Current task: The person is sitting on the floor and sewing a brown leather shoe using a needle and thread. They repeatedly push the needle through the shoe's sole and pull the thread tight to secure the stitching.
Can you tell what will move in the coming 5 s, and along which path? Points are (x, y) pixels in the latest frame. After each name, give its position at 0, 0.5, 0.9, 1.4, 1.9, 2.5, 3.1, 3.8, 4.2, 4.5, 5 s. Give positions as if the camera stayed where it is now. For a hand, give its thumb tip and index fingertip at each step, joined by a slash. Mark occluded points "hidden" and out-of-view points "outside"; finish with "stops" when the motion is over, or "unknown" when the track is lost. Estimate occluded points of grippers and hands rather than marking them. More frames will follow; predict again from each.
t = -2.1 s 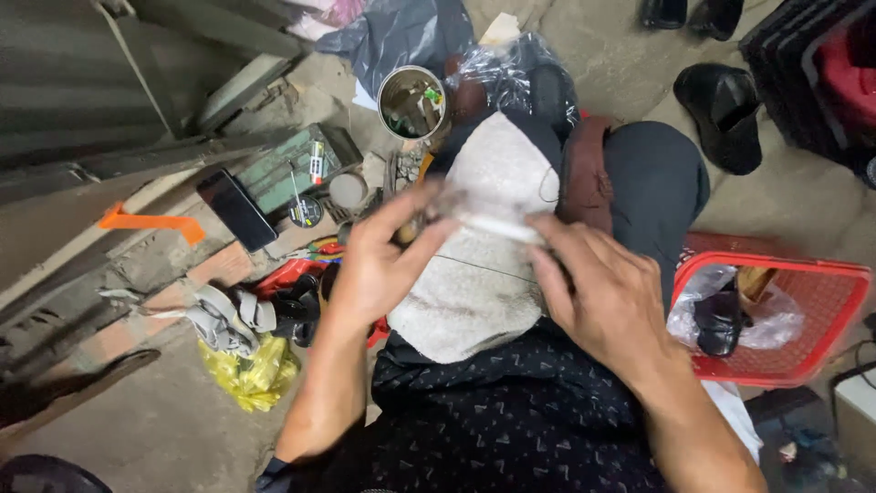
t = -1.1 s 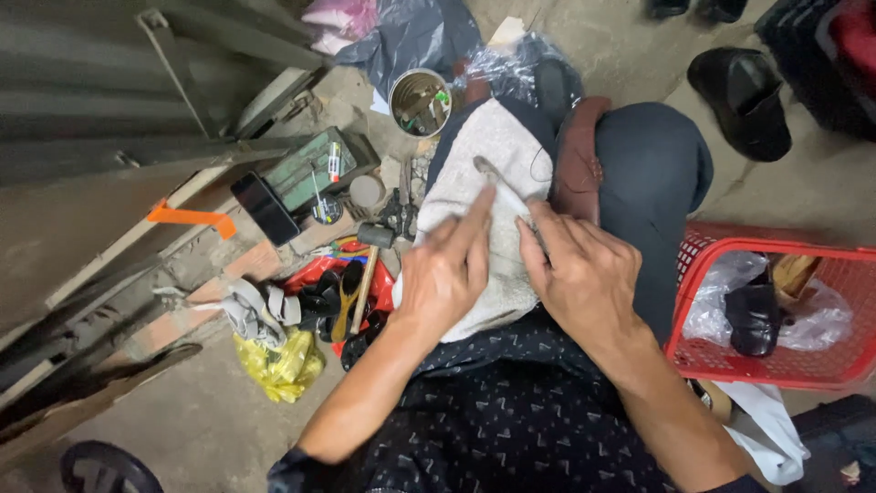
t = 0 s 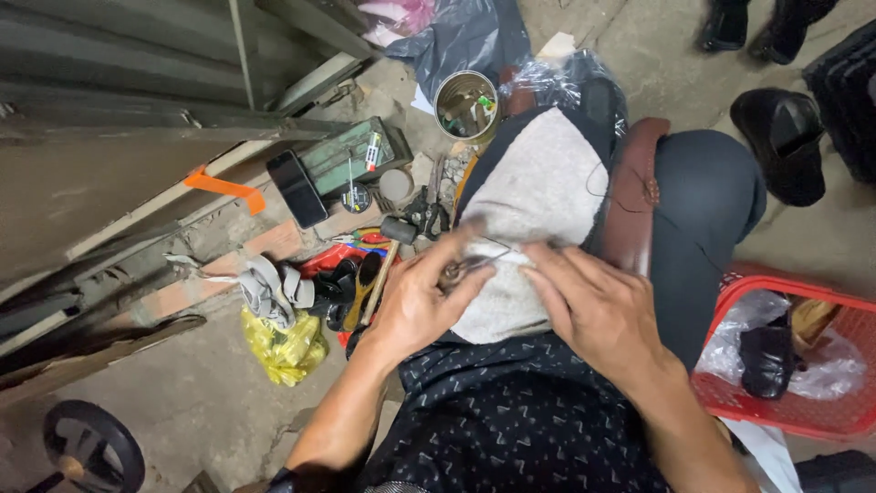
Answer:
brown leather shoe: (632, 197) (632, 197) (623, 204) (675, 154) (668, 180) (652, 188) (640, 187) (660, 179) (651, 179) (650, 180) (640, 180)
sewing awl needle: (468, 267) (343, 185) (340, 167) (413, 193) (593, 259) (571, 265) (567, 254) (589, 247) (588, 246) (587, 250) (589, 255)
slim silver-white tool: (493, 253) (353, 161) (353, 148) stops
left hand: (489, 267)/(486, 247) (360, 174)/(355, 179) (352, 162)/(342, 159) (427, 204)/(434, 178) (560, 293)/(586, 262) (537, 292)/(560, 271) (520, 275)/(560, 263) (530, 269)/(589, 252) (539, 269)/(586, 254) (539, 272)/(586, 260) (545, 291)/(588, 263)
right hand: (533, 271)/(521, 253) (841, 285)/(819, 310) (601, 321)/(639, 270) (623, 258)/(645, 236) (600, 279)/(609, 254) (593, 279)/(597, 256) (577, 282)/(588, 259) (596, 272)/(600, 253) (588, 276)/(601, 254) (590, 282)/(601, 255) (599, 280)/(595, 262)

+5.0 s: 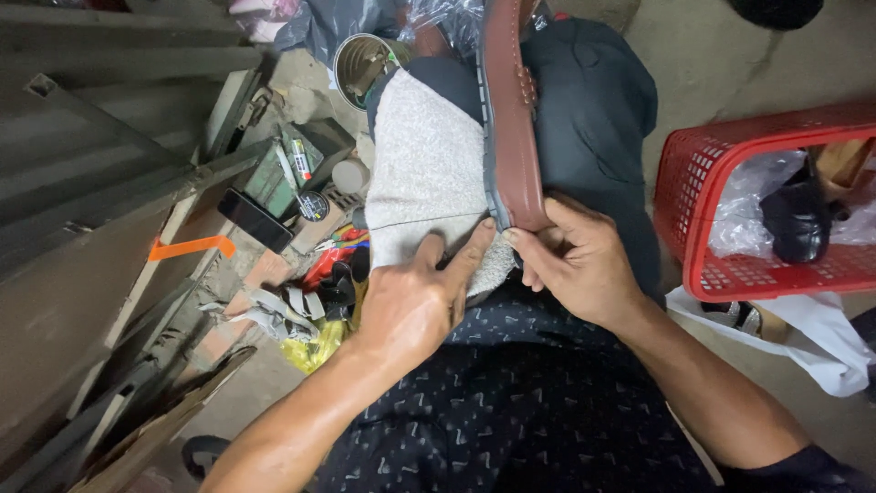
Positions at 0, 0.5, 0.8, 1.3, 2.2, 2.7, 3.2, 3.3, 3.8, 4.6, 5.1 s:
brown leather shoe: (511, 120) (511, 118) (481, 133) (460, 139) (487, 148) (488, 149) (491, 158) (483, 161) (508, 151) (505, 170) (506, 178)
sewing awl needle: (491, 219) (445, 230) (415, 237) (396, 247) (437, 246) (445, 244) (426, 259) (425, 261) (351, 286) (429, 351) (438, 323)
black thread: (427, 219) (427, 219) (427, 219) (427, 219) (427, 219) (387, 230) (405, 230) (400, 236) (426, 258) (454, 284) (478, 294)
left hand: (458, 272)/(492, 229) (479, 249)/(502, 217) (413, 254)/(424, 243) (382, 262)/(396, 245) (426, 256)/(429, 253) (436, 257)/(436, 263) (451, 267)/(409, 281) (446, 266)/(401, 282) (385, 286)/(352, 309) (472, 342)/(472, 348) (473, 308)/(473, 306)
right hand: (519, 236)/(509, 218) (520, 235)/(508, 225) (524, 242)/(527, 201) (466, 213)/(467, 182) (521, 227)/(494, 210) (515, 243)/(490, 236) (527, 245)/(492, 245) (513, 244)/(487, 239) (566, 216)/(577, 228) (497, 294)/(526, 225) (497, 293)/(521, 221)

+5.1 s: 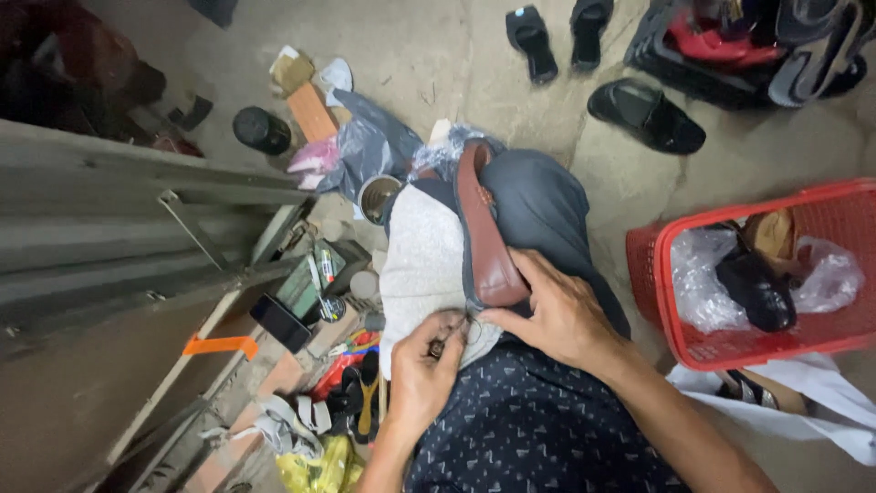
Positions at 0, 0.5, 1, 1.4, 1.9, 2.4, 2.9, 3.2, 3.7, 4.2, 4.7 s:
brown leather shoe: (483, 230) (473, 226) (492, 219) (492, 219) (492, 219) (492, 219) (492, 219) (492, 219) (492, 219) (476, 205) (467, 180)
sewing awl needle: (438, 345) (433, 388) (446, 303) (451, 284) (319, 408) (333, 365) (447, 348) (471, 345) (503, 338) (431, 309) (383, 276)
black thread: (472, 329) (452, 325) (462, 293) (460, 292) (430, 317) (435, 317) (414, 316) (412, 321) (416, 324) (445, 279) (404, 264)
left hand: (466, 330)/(466, 330) (448, 358)/(435, 391) (452, 310)/(440, 332) (454, 304)/(449, 281) (344, 401)/(340, 398) (347, 356)/(341, 344) (458, 334)/(472, 312) (471, 329)/(488, 300) (486, 319)/(510, 296) (445, 293)/(453, 270) (389, 279)/(392, 249)
right hand: (484, 315)/(497, 259) (471, 310)/(484, 249) (588, 262)/(592, 273) (627, 230)/(638, 220) (544, 287)/(549, 287) (602, 252)/(612, 266) (601, 220)/(617, 244) (651, 192)/(658, 212) (650, 217)/(659, 234) (479, 291)/(483, 271) (461, 249)/(460, 240)

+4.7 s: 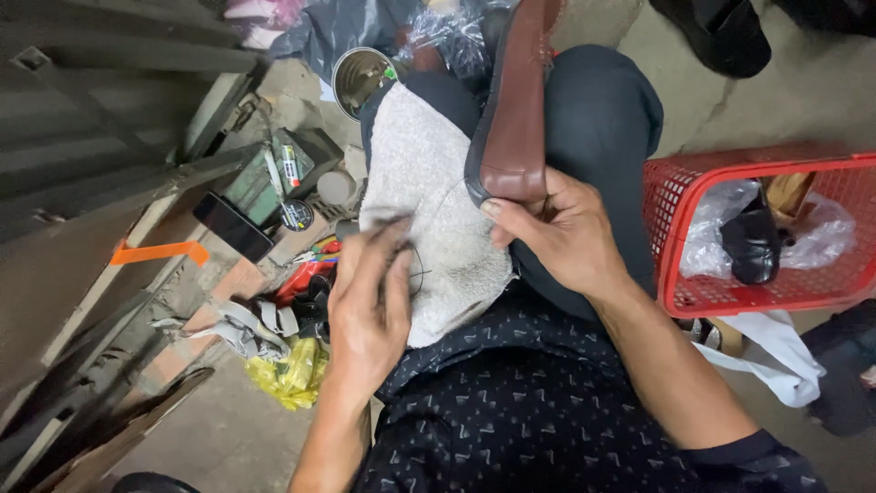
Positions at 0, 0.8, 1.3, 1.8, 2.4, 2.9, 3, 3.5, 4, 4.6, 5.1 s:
brown leather shoe: (515, 107) (517, 103) (531, 93) (532, 81) (501, 134) (504, 144) (508, 147) (540, 137) (512, 136) (509, 166) (532, 160)
sewing awl needle: (400, 249) (463, 189) (479, 183) (450, 210) (413, 244) (419, 244) (428, 236) (427, 229) (427, 212) (451, 235) (473, 255)
black thread: (427, 233) (457, 182) hidden hidden (415, 274) (539, 249) (577, 287) hidden hidden (432, 255) (490, 221)
left hand: (406, 253)/(413, 212) (433, 239)/(463, 199) (445, 244)/(474, 190) (465, 221)/(486, 167) (414, 258)/(416, 243) (421, 256)/(425, 242) (422, 250)/(426, 241) (426, 234)/(424, 227) (414, 242)/(421, 242) unknown
right hand: (495, 208)/(495, 194) (503, 201)/(500, 183) (504, 203)/(507, 190) (504, 194)/(499, 182) (685, 187)/(710, 196) (568, 261)/(561, 254) (640, 318)/(622, 322) (501, 215)/(510, 222) (498, 217)/(507, 214) (537, 195)/(536, 208) (732, 139)/(726, 110)

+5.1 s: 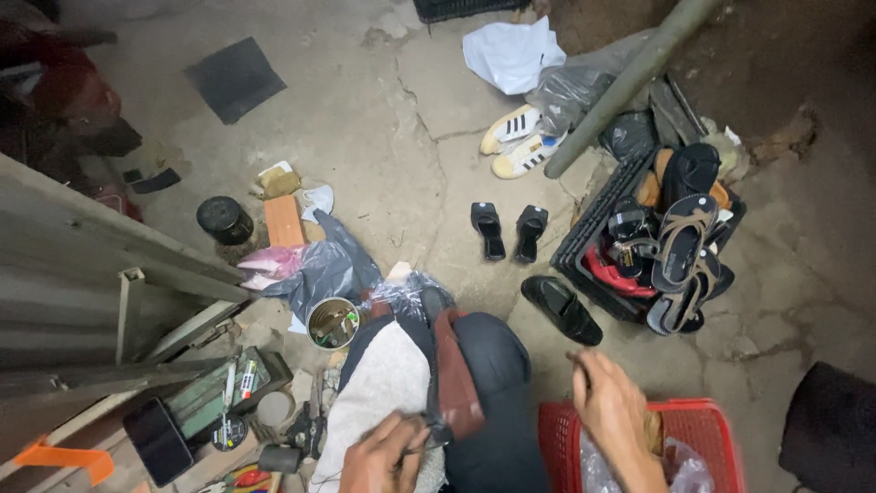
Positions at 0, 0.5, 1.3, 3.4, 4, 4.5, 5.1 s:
sewing awl needle: (411, 446) (403, 450) (390, 456) hidden hidden hidden (398, 440)
black thread: (424, 422) (347, 474) (416, 438) hidden hidden hidden (394, 419)
left hand: (419, 439)/(427, 425) outside (409, 454)/(415, 426) unknown
right hand: (574, 372)/(566, 354) (433, 445)/(453, 372) (438, 443)/(444, 386) unknown

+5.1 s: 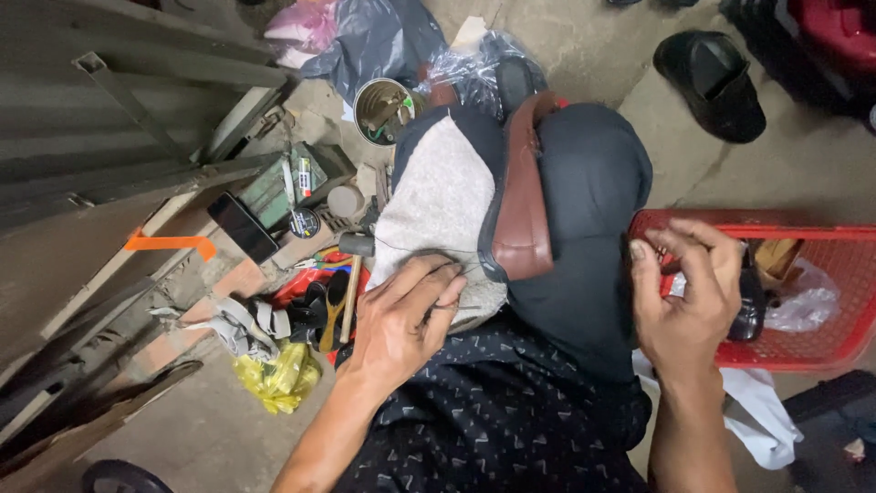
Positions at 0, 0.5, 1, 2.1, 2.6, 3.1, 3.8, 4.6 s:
sewing awl needle: (445, 285) (452, 259) (329, 317) (460, 322) (522, 329) (447, 334) (452, 292) (409, 283)
black thread: (445, 252) (466, 261) (437, 275) (448, 274) (402, 295) (417, 299) (472, 307) (460, 298)
left hand: (459, 284)/(458, 273) (460, 266)/(463, 256) (332, 328)/(335, 347) (460, 310)/(486, 283) (493, 308)/(531, 286) (472, 310)/(487, 305) (487, 275)/(488, 266) (420, 289)/(422, 251)
right hand: (644, 241)/(655, 237) (576, 261)/(582, 238) (567, 262)/(580, 267) (746, 195)/(717, 218) (725, 205)/(719, 235) (610, 284)/(609, 251) (526, 291)/(536, 256) (511, 282)/(509, 273)

